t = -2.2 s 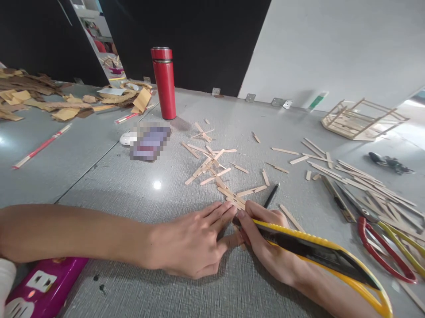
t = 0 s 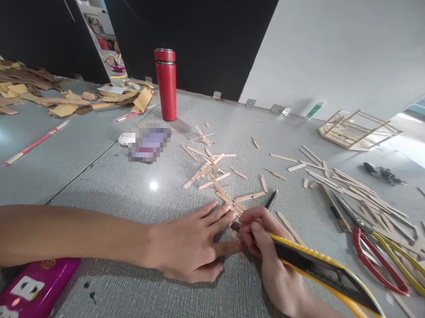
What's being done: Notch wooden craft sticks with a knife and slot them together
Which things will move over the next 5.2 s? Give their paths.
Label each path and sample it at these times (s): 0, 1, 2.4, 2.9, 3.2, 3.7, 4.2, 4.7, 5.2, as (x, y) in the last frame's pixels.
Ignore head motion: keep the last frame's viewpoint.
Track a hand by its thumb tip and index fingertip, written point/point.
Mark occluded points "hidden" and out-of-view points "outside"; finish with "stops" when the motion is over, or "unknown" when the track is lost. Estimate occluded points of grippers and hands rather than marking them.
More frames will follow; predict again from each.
large yellow utility knife: (305, 261) (310, 254) (312, 262) (308, 266) (307, 271) (309, 279) (308, 280) (325, 264) (327, 265)
notched wooden craft stick: (236, 238) (238, 242) (236, 243) (237, 243) (238, 243) (239, 242) (237, 244) (226, 237) (223, 233)
left hand: (227, 268)/(250, 239) (222, 264)/(246, 242) (221, 273)/(249, 260) (226, 286)/(248, 255) (223, 282)/(251, 256) (218, 272)/(249, 252) (218, 272)/(250, 253) (216, 255)/(236, 254) (224, 263)/(234, 243)
right hand: (252, 220)/(243, 231) (251, 220)/(245, 226) (250, 221)/(260, 250) (248, 221)/(257, 249) (245, 223)/(258, 249) (240, 227)/(252, 250) (242, 230)/(256, 253) (257, 218)/(255, 242) (257, 217)/(253, 240)

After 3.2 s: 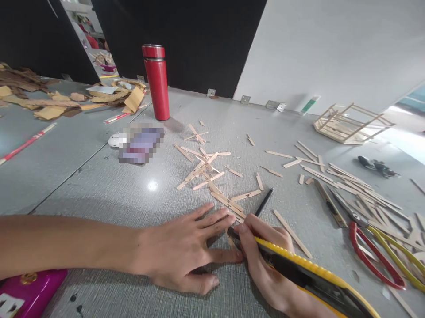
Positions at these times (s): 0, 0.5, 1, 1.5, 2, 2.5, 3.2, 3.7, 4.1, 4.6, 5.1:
large yellow utility knife: (302, 272) (304, 279) (304, 281) (320, 263) (322, 264) (312, 269) (314, 273) (312, 269) (312, 271) (311, 261) (311, 262)
notched wooden craft stick: (232, 244) (233, 243) (232, 245) (221, 238) (217, 235) (228, 234) (220, 239) (218, 237) (224, 228) (225, 232) (235, 241)
left hand: (218, 286)/(246, 257) (213, 275)/(244, 253) (213, 275)/(245, 254) (210, 258)/(231, 255) (218, 267)/(228, 244) (228, 275)/(231, 236) (215, 270)/(221, 264) (224, 261)/(218, 247) (222, 257)/(217, 253) (212, 250)/(218, 252) (216, 277)/(241, 253)
right hand: (238, 223)/(252, 250) (234, 228)/(246, 251) (236, 231)/(251, 253) (251, 217)/(250, 242) (251, 217)/(248, 241) (246, 223)/(250, 252) (254, 229)/(251, 249) (248, 224)/(247, 246) (246, 228)/(249, 250) (244, 218)/(250, 245) (243, 219)/(248, 247)

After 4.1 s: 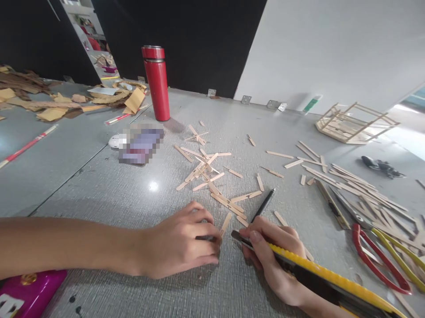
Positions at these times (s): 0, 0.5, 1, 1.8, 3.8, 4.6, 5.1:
large yellow utility knife: (312, 275) (312, 264) (311, 265) (300, 269) (307, 267) (309, 259) (308, 252)
notched wooden craft stick: (223, 230) (224, 233) (235, 243) (235, 243) (233, 245) (229, 249) (230, 249)
left hand: (221, 259)/(217, 254) (211, 252)/(217, 254) (215, 279)/(241, 255) (210, 281)/(245, 248) (214, 273)/(238, 250) (214, 273)/(238, 263) (211, 272)/(239, 263)
right hand: (246, 229)/(248, 252) (244, 219)/(250, 247) (243, 220)/(248, 249) (238, 224)/(251, 252) (236, 223)/(248, 251) (232, 221)/(243, 251) (235, 219)/(243, 247)

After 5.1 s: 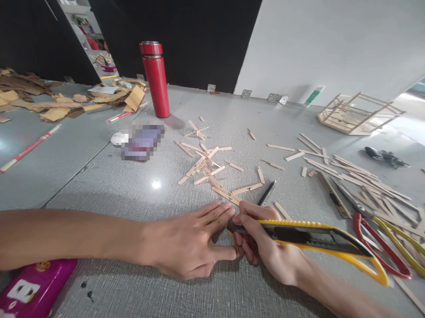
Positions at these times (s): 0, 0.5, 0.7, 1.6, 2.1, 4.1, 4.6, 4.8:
large yellow utility knife: (307, 238) (306, 237) (309, 241) (304, 241) (305, 246) (305, 186) stops
notched wooden craft stick: (232, 238) (234, 239) (232, 235) (226, 227) (226, 226) (237, 249) stops
black pen: (266, 194) (266, 194) (266, 194) (266, 194) (266, 194) (266, 194) (266, 194) (255, 203)
left hand: (214, 260)/(241, 251) (215, 259)/(244, 253) (215, 258)/(239, 249) (218, 234)/(219, 237) (218, 230)/(215, 234) (213, 227)/(227, 241) (217, 230)/(227, 239) (218, 231)/(227, 238)
right hand: (236, 209)/(244, 235) (237, 214)/(249, 236) (235, 218)/(255, 238) (238, 210)/(241, 233) (233, 212)/(247, 235) (316, 172)/(295, 158) (293, 185)/(268, 177) (273, 208)/(243, 198)

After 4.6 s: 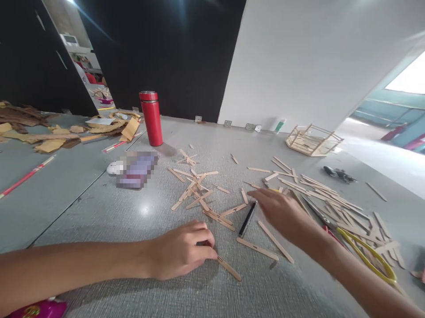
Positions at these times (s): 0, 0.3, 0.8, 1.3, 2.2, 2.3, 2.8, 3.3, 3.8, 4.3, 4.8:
notched wooden craft stick: (226, 266) (227, 266) (228, 262) (225, 252) (214, 251) (214, 245) (223, 239) (224, 247) stops
slim metal craft knife: (305, 211) (305, 211) (305, 211) (297, 223) (277, 256) (275, 258) (273, 248) (269, 250) (265, 251) (266, 250) (261, 251)
black pen: (248, 219) (237, 223) (233, 212) stops
left hand: (207, 252)/(216, 260) (208, 252)/(216, 259) (210, 252)/(219, 258) (210, 248)/(219, 253) (205, 282)/(227, 264) (203, 276)/(221, 264) (207, 281)/(226, 258) (212, 290)/(232, 261) (211, 292)/(235, 257) (210, 291)/(234, 258) (212, 293)/(238, 260)
right hand: (267, 203)/(248, 197) (253, 225)/(228, 218) (316, 196)/(301, 198) unknown

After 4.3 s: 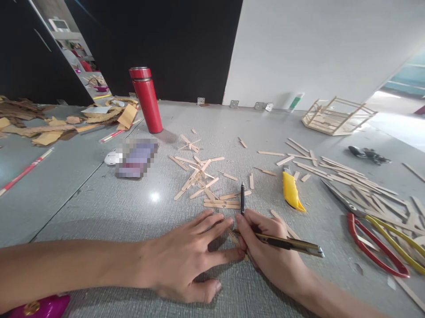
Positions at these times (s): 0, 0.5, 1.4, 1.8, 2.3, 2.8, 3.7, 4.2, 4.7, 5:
slim metal craft knife: (282, 242) (277, 243) (280, 257) (285, 251) (275, 249) (280, 257) (283, 246) (280, 236) (282, 237) (282, 242)
right hand: (235, 215)/(249, 242) (234, 217)/(252, 242) (232, 225)/(247, 246) (235, 219)/(250, 245) (231, 222)/(243, 244) (234, 225)/(249, 247) (236, 217)/(251, 244) (237, 212)/(252, 240) (240, 210)/(252, 239) (237, 214)/(252, 242)

